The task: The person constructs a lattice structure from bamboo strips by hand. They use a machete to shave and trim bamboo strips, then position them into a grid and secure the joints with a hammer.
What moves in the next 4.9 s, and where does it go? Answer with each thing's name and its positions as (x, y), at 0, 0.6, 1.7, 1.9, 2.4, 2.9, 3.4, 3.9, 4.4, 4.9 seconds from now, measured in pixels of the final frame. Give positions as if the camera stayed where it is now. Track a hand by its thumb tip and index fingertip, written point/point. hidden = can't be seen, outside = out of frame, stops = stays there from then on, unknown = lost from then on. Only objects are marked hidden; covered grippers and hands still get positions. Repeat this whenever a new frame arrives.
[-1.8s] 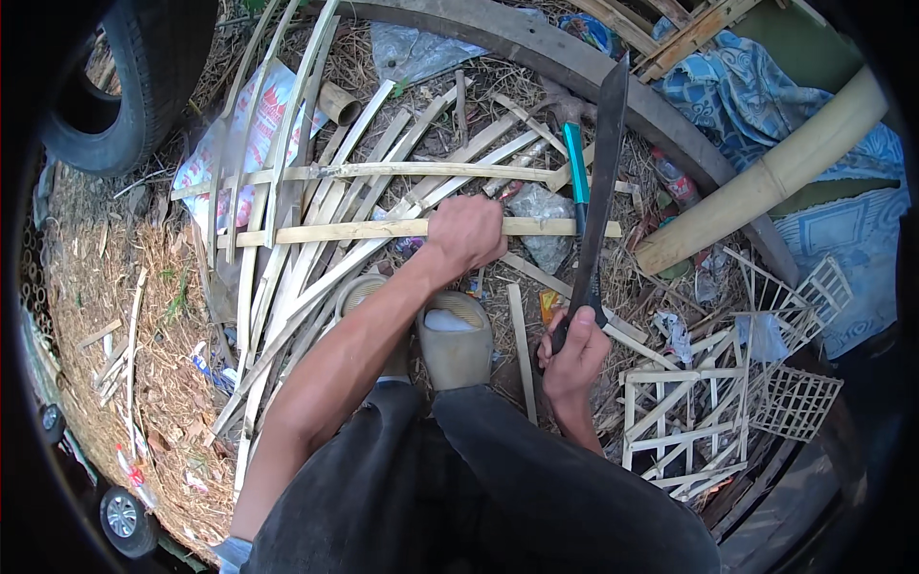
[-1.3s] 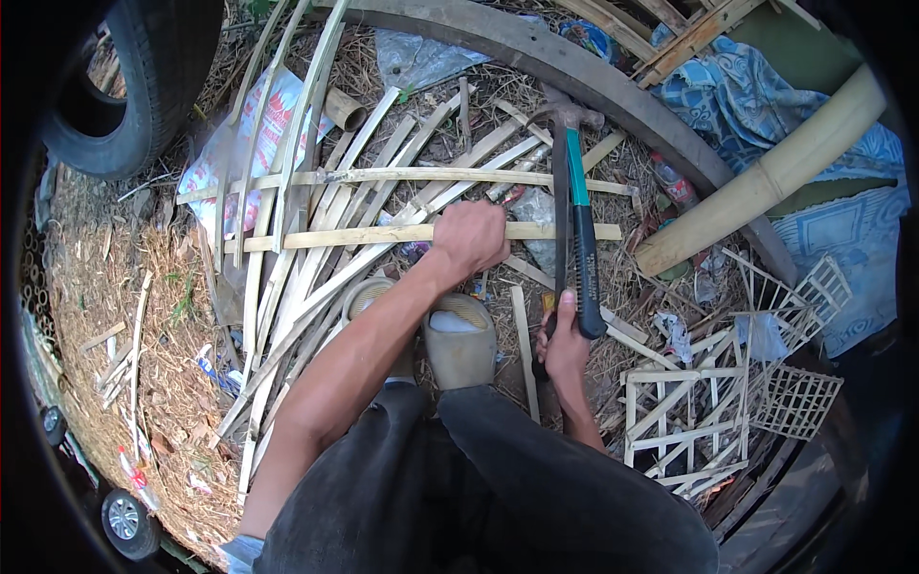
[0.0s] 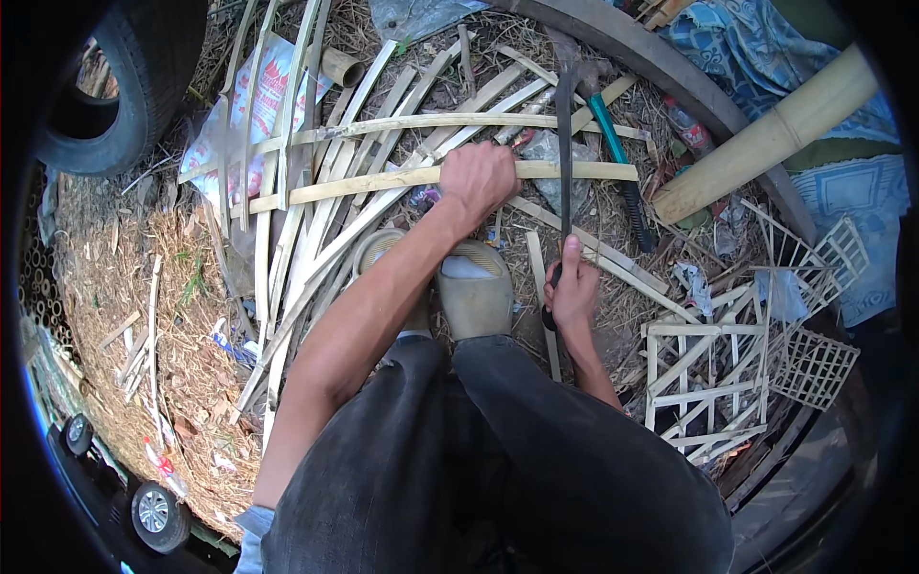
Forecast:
machete with curved black handle: (566, 201) (601, 179) (605, 180) (570, 203) (571, 166) (540, 114) (525, 158) (520, 197) (499, 235) (506, 181)
left hand: (502, 167)/(497, 172) (500, 167)/(490, 171) (500, 171)/(488, 173) (505, 171)/(493, 174) (497, 175)/(483, 179) (506, 102)/(514, 128) (486, 96)/(467, 140) (517, 151)/(478, 171) (492, 184)/(452, 207) (451, 122)/(423, 166)
right hand: (576, 236)/(553, 279) (599, 241)/(565, 284) (604, 232)/(569, 272) (582, 234)/(559, 275) (566, 206)/(572, 225) (561, 192)/(587, 190) (573, 231)/(591, 227) (566, 257)/(592, 265) (556, 287)/(569, 287) (711, 176)/(675, 151)

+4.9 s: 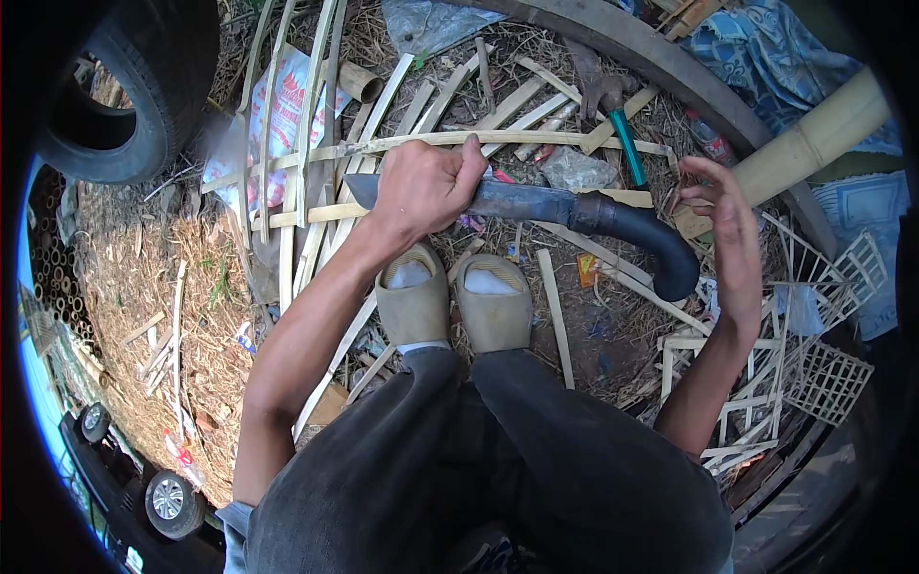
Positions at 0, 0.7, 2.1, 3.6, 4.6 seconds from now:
machete with curved black handle: (531, 204) (549, 207) (473, 96) stops
partly built bamboo lattice frame: (330, 212) (330, 212) (371, 221) (349, 288) (355, 301)
left hand: (477, 143)/(449, 184) (493, 157)/(471, 204) (534, 239)/(511, 210) (524, 287)/(511, 277) (495, 321)/(485, 279)
right hand: (735, 211)/(701, 178) (762, 211)/(689, 162) (578, 235)/(603, 215) outside (683, 169)/(703, 159)

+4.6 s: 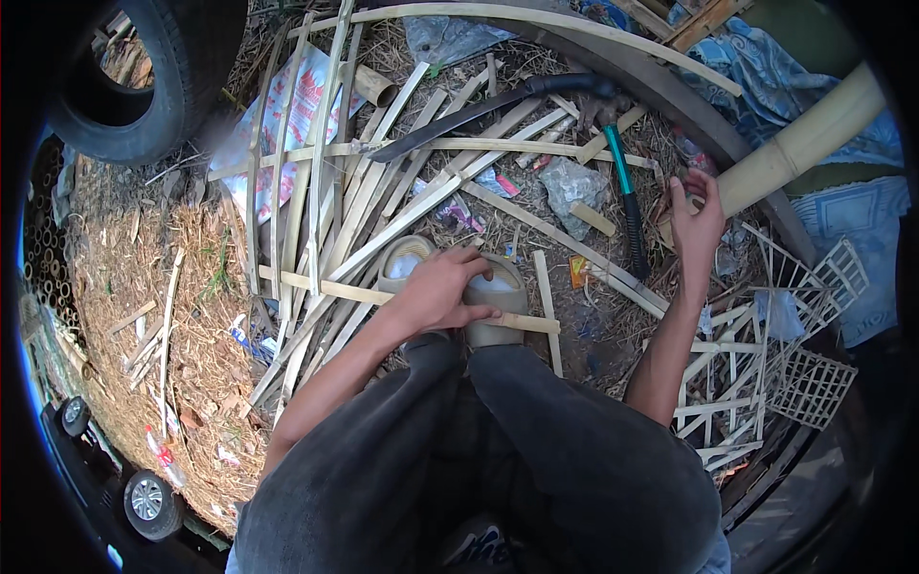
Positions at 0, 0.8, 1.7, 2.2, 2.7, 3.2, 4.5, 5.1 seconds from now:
partly built bamboo lattice frame: (359, 294) (349, 303) (379, 20) (363, 219) (437, 224) (374, 220) (368, 223) (352, 295)
left hand: (495, 315)/(486, 276) (444, 342)/(457, 312) unknown
right hand: (668, 179)/(687, 171) (628, 33)/(644, 23) (554, 38)/(571, 26) (496, 207)/(510, 185) (522, 220)/(530, 197) (535, 225)/(539, 204) (637, 72)/(659, 42) (551, 36)/(561, 20)

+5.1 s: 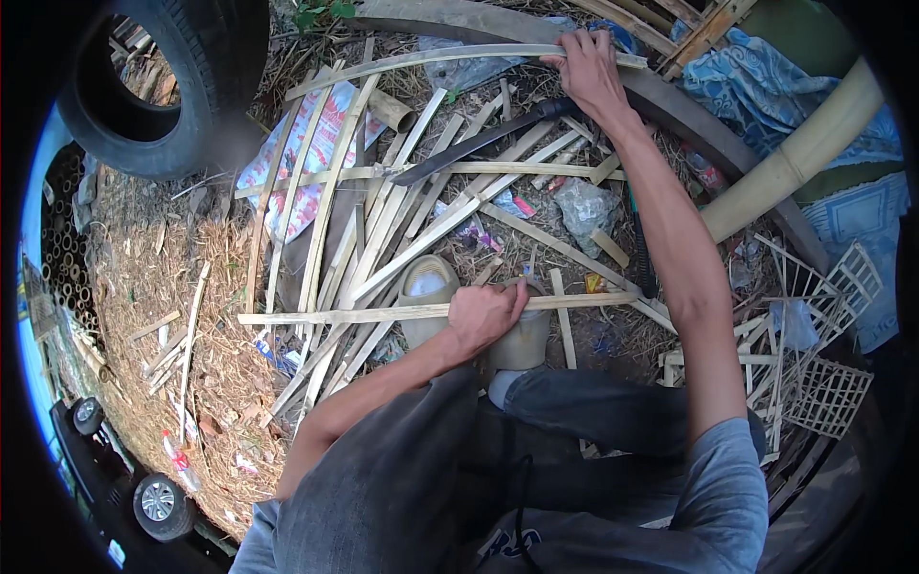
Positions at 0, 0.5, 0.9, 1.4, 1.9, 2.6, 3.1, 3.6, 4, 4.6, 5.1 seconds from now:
machete with curved black handle: (488, 138) (488, 138) (488, 138) (488, 138) (488, 138) (488, 138) (488, 138) (488, 138) (488, 138) (494, 123) (508, 164)
partly built bamboo lattice frame: (373, 314) (375, 301) (380, 281) (377, 276) (419, 278) (420, 271) (418, 227) (374, 234) (374, 230) (395, 227) (361, 227)
left hand: (527, 291)/(511, 298) (535, 289)/(515, 300) (522, 269)/(504, 280) (514, 254)/(494, 265) (486, 41)/(466, 18) outside outside (581, 186)/(555, 179) (583, 206)/(561, 215) (574, 216)/(554, 221) (575, 215)/(559, 213)
right hand: (559, 58)/(568, 42) (536, 35)/(546, 21) (579, 75)/(593, 70) (593, 257)/(608, 256) (577, 277)/(584, 272) (610, 235)/(610, 239) (585, 221)/(595, 219) (583, 215)/(601, 216) (614, 206)/(625, 204) (536, 107)/(536, 104) (586, 169)/(580, 160)

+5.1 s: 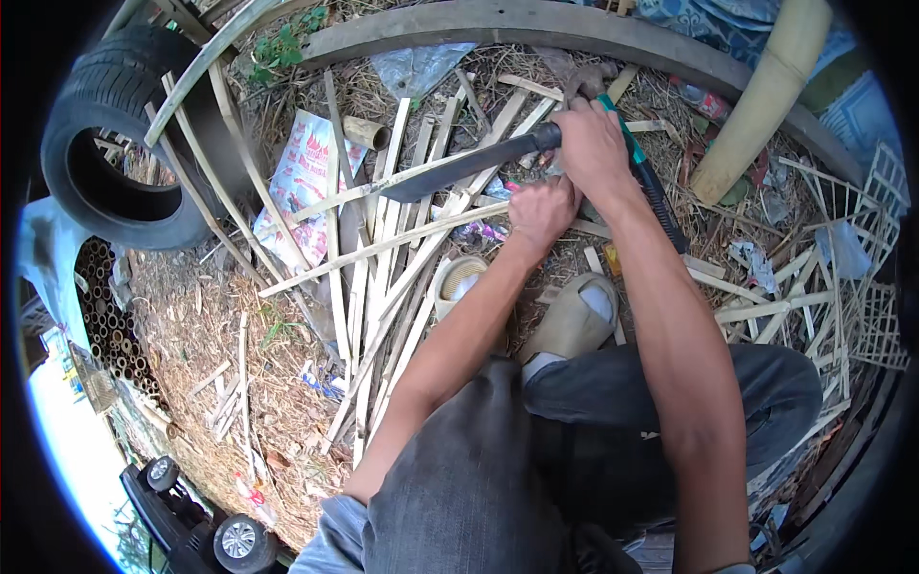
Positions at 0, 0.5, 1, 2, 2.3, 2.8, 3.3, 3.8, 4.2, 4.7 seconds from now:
machete with curved black handle: (495, 154) (613, 169) (617, 187) (618, 202) (613, 189) (617, 205) (614, 208) (609, 208) (607, 208) (602, 198)
partly built bamboo lattice frame: (373, 250) (385, 251) (394, 244) (394, 248) (388, 237) (387, 238) (383, 243) stops
left hand: (582, 187)/(565, 189) (587, 180)/(573, 194) (587, 196)/(574, 198) (583, 199)/(561, 200) (579, 175)/(556, 174) (587, 174)/(568, 166) (582, 173)/(563, 171) stops
right hand: (574, 136)/(567, 128) (623, 238)/(637, 256) (621, 247)/(626, 276) (624, 247)/(604, 284) (622, 234)/(605, 273) (629, 239)/(613, 277) (631, 249)/(625, 289) (625, 233)/(611, 282) (629, 235)/(614, 283) (627, 224)/(614, 267)

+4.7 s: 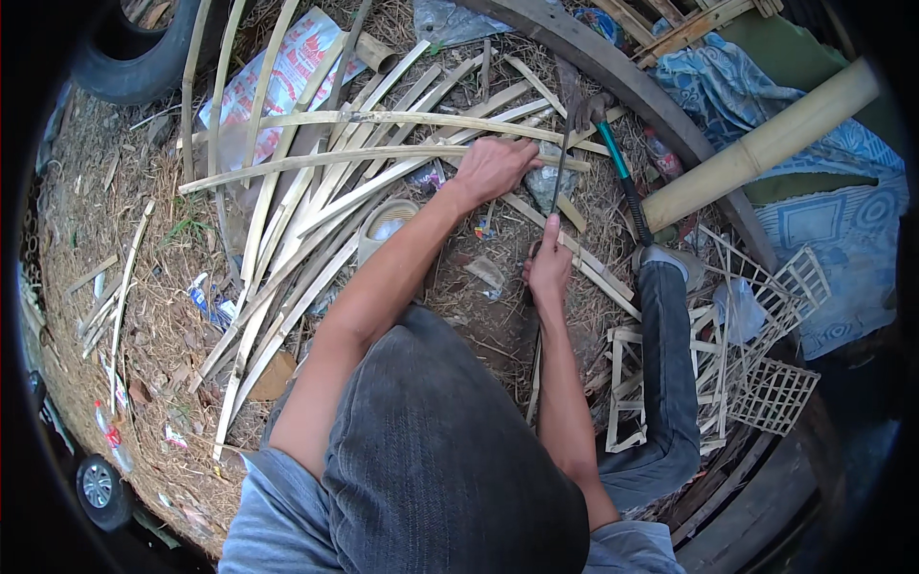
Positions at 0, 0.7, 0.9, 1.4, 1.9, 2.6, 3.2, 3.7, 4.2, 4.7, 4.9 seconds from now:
machete with curved black handle: (557, 187) (588, 196) (640, 183) (556, 201) (581, 183) (646, 189) (555, 187) (557, 177) (560, 169) (561, 188) (558, 183)
partly built bamboo lattice frame: (319, 159) (311, 163) (315, 162) (321, 160) (320, 161) (308, 166) (322, 162) (319, 162) (325, 160) (348, 156) (348, 156)
left hand: (536, 165)/(519, 158) (536, 166)/(520, 158) (538, 165)/(523, 156) (538, 162)/(521, 155) (541, 166)/(524, 157) (537, 165)/(520, 157) (537, 164)/(521, 155) (543, 167)/(530, 157) (536, 162)/(520, 157) (545, 165)/(530, 164) (564, 153)/(536, 157)
right hand: (566, 218)/(540, 253) (592, 226)/(552, 255) (609, 228)/(569, 245) (567, 219)/(535, 257) (590, 214)/(559, 243) (647, 233)/(587, 254) (553, 209)/(534, 250) (554, 219)/(574, 244) (569, 201)/(542, 235) (581, 211)/(543, 243) (584, 217)/(535, 245)

